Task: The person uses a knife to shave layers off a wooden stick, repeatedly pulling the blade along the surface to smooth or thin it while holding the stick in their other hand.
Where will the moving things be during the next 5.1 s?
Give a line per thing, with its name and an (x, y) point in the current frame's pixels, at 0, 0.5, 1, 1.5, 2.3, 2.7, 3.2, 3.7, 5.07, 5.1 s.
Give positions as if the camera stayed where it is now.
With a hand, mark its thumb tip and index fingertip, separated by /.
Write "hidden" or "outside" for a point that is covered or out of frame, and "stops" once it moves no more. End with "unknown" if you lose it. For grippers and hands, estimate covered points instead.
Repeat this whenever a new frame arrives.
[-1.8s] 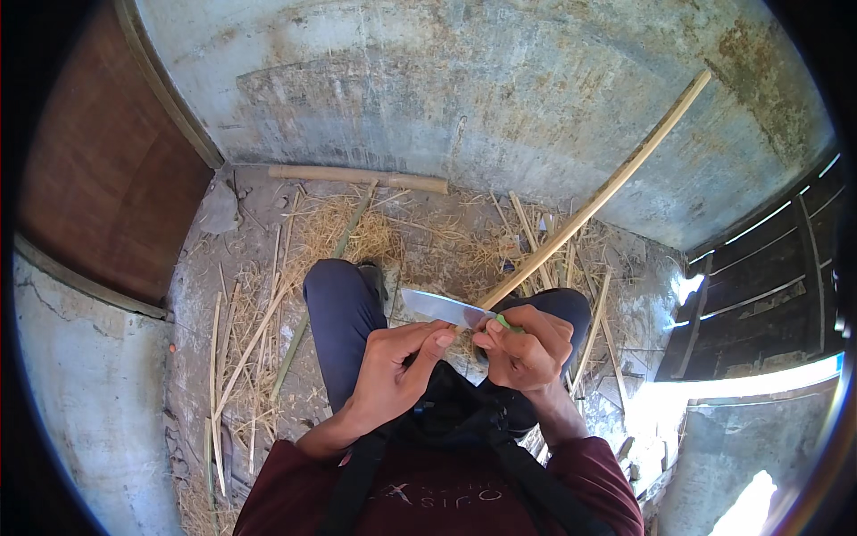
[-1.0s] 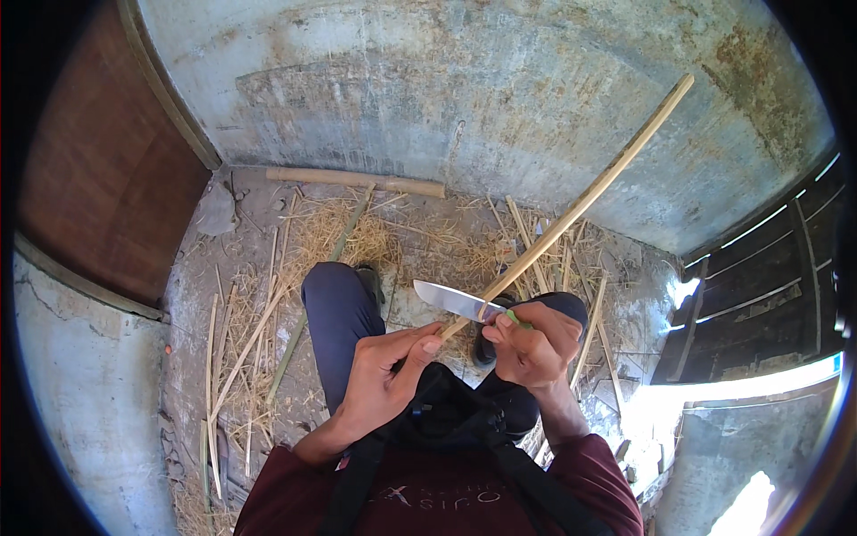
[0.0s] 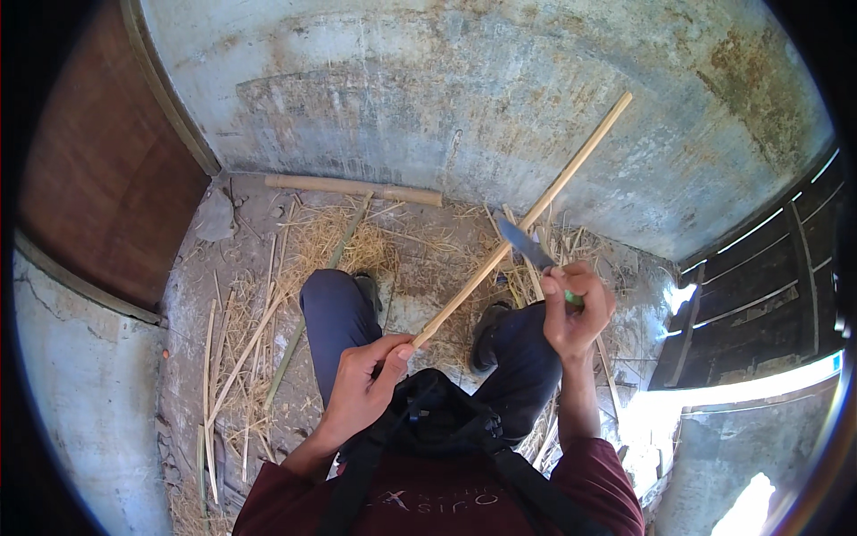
green-handled knife: (534, 255) (454, 312) (448, 324) (442, 334) (516, 270) (456, 326) (438, 337) stops
long flat bamboo stick: (516, 234) (505, 217) (514, 216) (524, 224) (509, 234) (506, 223) (516, 229) (528, 235) stops
left hand: (405, 344)/(422, 345) (420, 333)/(435, 351) (423, 331)/(442, 357) (436, 347)/(430, 369) (427, 349)/(417, 379) (421, 335)/(428, 365) (445, 354)/(444, 354) (443, 348)/(447, 351) (439, 345)/(428, 360) (438, 345)/(427, 360)
right hand: (540, 274)/(559, 281) (466, 337)/(483, 324) (459, 346)/(476, 335) (457, 352)/(474, 341) (515, 294)/(536, 296) (467, 341)/(489, 337) (452, 354)/(470, 345) (448, 358)/(464, 347) stops

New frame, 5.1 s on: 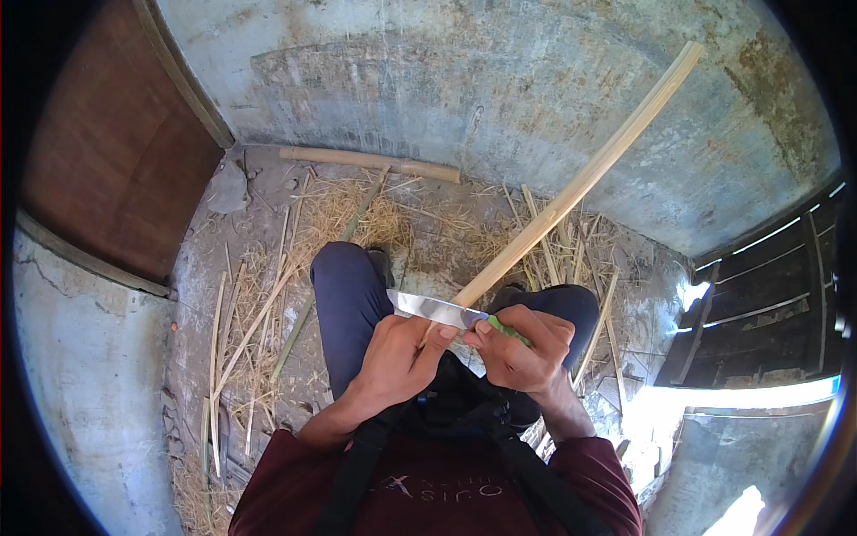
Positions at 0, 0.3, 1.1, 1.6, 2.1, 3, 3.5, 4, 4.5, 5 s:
green-handled knife: (455, 316) (456, 314) (462, 318) (474, 317) (512, 280) (541, 249) (571, 220) (640, 164) (643, 203) (481, 274)
long flat bamboo stick: (557, 212) (553, 211) (561, 219) (569, 225) (550, 217) (539, 224) (515, 223) (492, 232) (471, 218) (525, 208)
left hand: (452, 325)/(440, 340) (450, 322)/(434, 340) (457, 334)/(452, 331) (467, 336)/(454, 326) (447, 334)/(438, 323) (437, 338)/(424, 323) (421, 336)/(408, 338) (410, 338)/(395, 338) (405, 316)/(396, 330) (447, 314)/(453, 325)
right hand: (463, 335)/(478, 327) (462, 332)/(476, 327) (470, 335)/(487, 325) (485, 329)/(507, 325) (517, 302)/(540, 305) (553, 273)/(575, 288) (579, 234)/(598, 250) (639, 185)/(647, 196) (640, 220)/(651, 220) (492, 304)/(514, 289)

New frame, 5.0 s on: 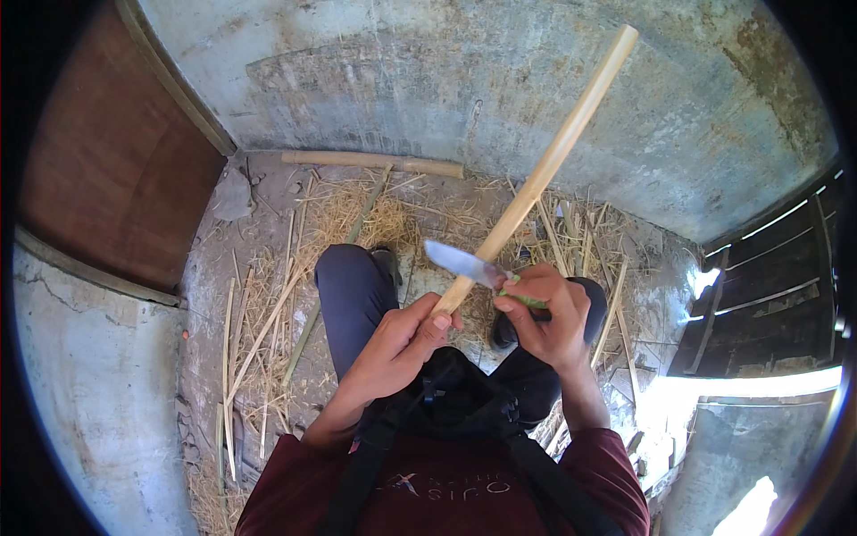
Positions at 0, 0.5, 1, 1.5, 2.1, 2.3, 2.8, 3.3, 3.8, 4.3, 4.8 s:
green-handled knife: (481, 272) (451, 300) (445, 305) (446, 306) (448, 306) (452, 308) (463, 311) (466, 310) (466, 306) (466, 305) (468, 298)
long flat bamboo stick: (524, 202) (536, 200) (535, 200) (543, 205) (544, 204) (547, 205) (558, 209) (560, 213) (560, 213) (558, 212) (545, 205)
left hand: (447, 313)/(456, 324) (460, 327)/(463, 328) (456, 320)/(451, 344) (458, 318)/(452, 336) (456, 324)/(448, 335) (460, 328)/(448, 338) (464, 331)/(450, 340) (464, 329)/(451, 337) (461, 327)/(454, 328) (456, 327)/(454, 316) (450, 325)/(441, 322)
right hand: (493, 302)/(514, 286) (467, 324)/(483, 312) (465, 329)/(478, 316) (466, 327)/(476, 316) (465, 331)/(481, 320) (468, 334)/(483, 320) (475, 328)/(485, 320) (476, 326)/(489, 322) (476, 325)/(491, 319) (476, 322)/(493, 319) (476, 317)/(493, 312)

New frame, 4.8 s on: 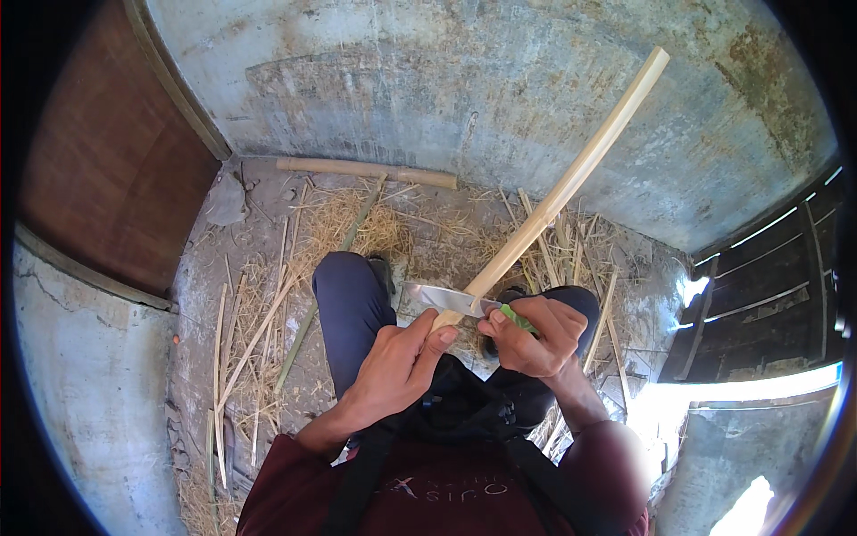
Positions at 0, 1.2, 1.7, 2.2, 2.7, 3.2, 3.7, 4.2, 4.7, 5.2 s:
green-handled knife: (470, 304) (535, 252) (463, 307) (455, 310) (462, 313) (465, 318) (467, 313) (509, 280) (522, 268) (579, 228)
long flat bamboo stick: (544, 216) (509, 218) (530, 219) (536, 220) (551, 233) (560, 233) (554, 229) (543, 225) (539, 229) (528, 238)
left hand: (452, 331)/(442, 328) (438, 325)/(431, 343) (468, 338)/(456, 332) (469, 329)/(466, 334) (469, 327)/(457, 334) (466, 327)/(459, 330) (466, 327)/(452, 338) (462, 337)/(436, 341) (447, 334)/(423, 348) (445, 338)/(421, 342)
right hand: (477, 322)/(495, 317) (539, 280)/(559, 266) (477, 333)/(490, 314) (472, 332)/(485, 319) (475, 331)/(491, 323) (476, 337)/(491, 327) (477, 332)/(492, 326) (512, 306)/(537, 303) (533, 290)/(552, 285) (574, 252)/(591, 263)

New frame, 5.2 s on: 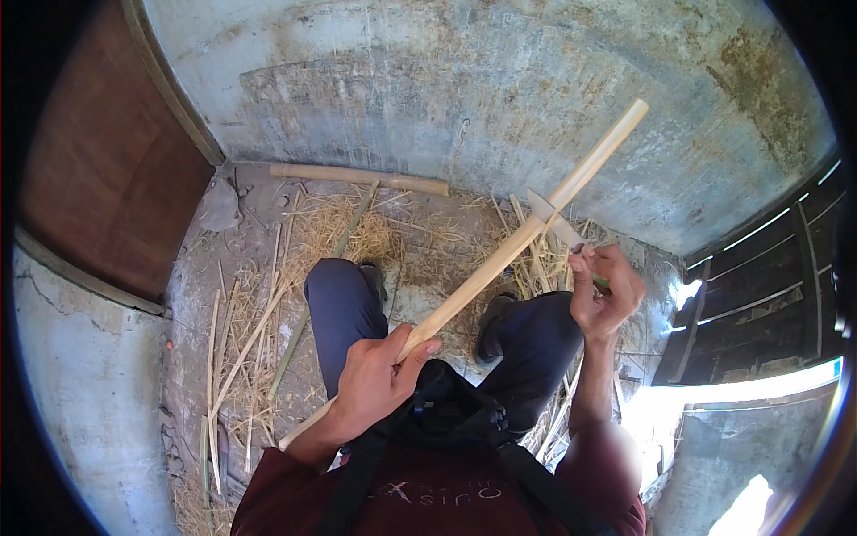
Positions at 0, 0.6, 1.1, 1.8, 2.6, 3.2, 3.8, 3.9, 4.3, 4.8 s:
green-handled knife: (566, 233) (635, 181) (634, 206) (454, 304) (444, 317) (448, 313) (441, 328) (440, 329) (455, 310) (464, 310)
long flat bamboo stick: (516, 244) (494, 260) (454, 239) (527, 223) (532, 223) (535, 220) (541, 221) (542, 223) (544, 229) (518, 225)
left hand: (434, 344)/(411, 347) (408, 357)/(390, 368) (388, 328)/(385, 348) (456, 336)/(448, 338) (453, 332)/(454, 347) (460, 337)/(468, 339) (467, 350)/(470, 338) (466, 351)/(468, 341) (464, 355)/(460, 346) (448, 340)/(432, 347)
right hand: (561, 257)/(578, 267) (636, 202)/(640, 218) (629, 226)/(636, 225) (468, 330)/(484, 316) (459, 338)/(472, 326) (461, 336)/(475, 325) (455, 347)/(467, 332) (456, 347)/(468, 334) (494, 314)/(511, 314) (477, 326)/(491, 319)

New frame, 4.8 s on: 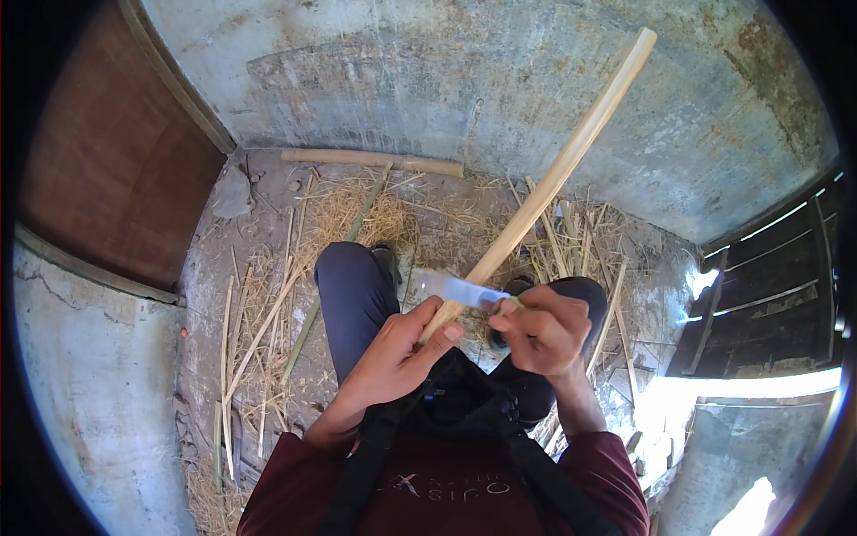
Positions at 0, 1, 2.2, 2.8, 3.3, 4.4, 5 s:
green-handled knife: (477, 296) (469, 304) (494, 282) (554, 211) (462, 296) (483, 292) (536, 241)
long flat bamboo stick: (534, 206) (550, 209) (536, 211) (511, 220) (530, 203) (549, 209) (540, 223)
left hand: (459, 328)/(443, 334) (460, 332)/(456, 326) (439, 341)/(432, 332) (420, 346)/(411, 351) (435, 329)/(429, 343) (443, 338)/(441, 352) (435, 346)/(430, 365)
right hand: (489, 313)/(504, 306) (478, 325)/(496, 312) (501, 298)/(523, 293) (562, 237)/(576, 234) (478, 319)/(492, 301) (494, 309)/(516, 299) (537, 267)/(558, 262)

